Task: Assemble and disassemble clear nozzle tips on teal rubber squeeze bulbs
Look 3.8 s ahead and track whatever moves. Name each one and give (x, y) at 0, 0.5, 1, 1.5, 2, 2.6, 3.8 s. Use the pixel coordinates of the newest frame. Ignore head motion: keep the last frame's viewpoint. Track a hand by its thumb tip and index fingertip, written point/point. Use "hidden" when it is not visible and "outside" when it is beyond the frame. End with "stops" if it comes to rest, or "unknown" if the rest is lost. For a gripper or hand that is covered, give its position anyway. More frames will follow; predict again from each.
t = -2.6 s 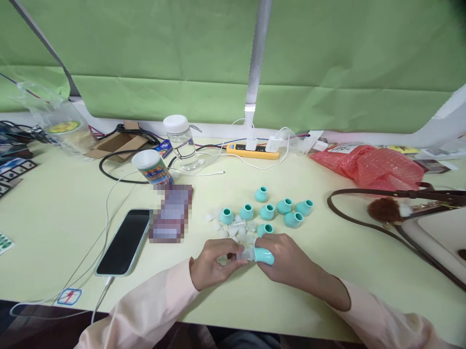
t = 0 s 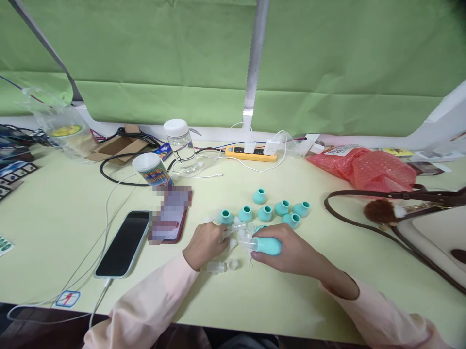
teal rubber squeeze bulb: (267, 245) (268, 241) (266, 244) (270, 251) (265, 251) (265, 249) (203, 207)
translucent white cone nozzle tip: hidden (230, 230) (237, 235) (241, 249) (237, 247) (237, 246) (195, 197)
left hand: (229, 238)/(227, 232) (231, 237)/(229, 228) (236, 240)/(235, 236) (239, 254)/(242, 250) (236, 256)/(239, 249) (237, 254)/(235, 250) (199, 199)/(198, 190)
right hand: (256, 253)/(256, 253) (253, 246)/(257, 247) (254, 247)/(256, 248) (260, 256)/(270, 260) (255, 256)/(262, 261) (249, 258)/(254, 260) (256, 248)/(254, 232)

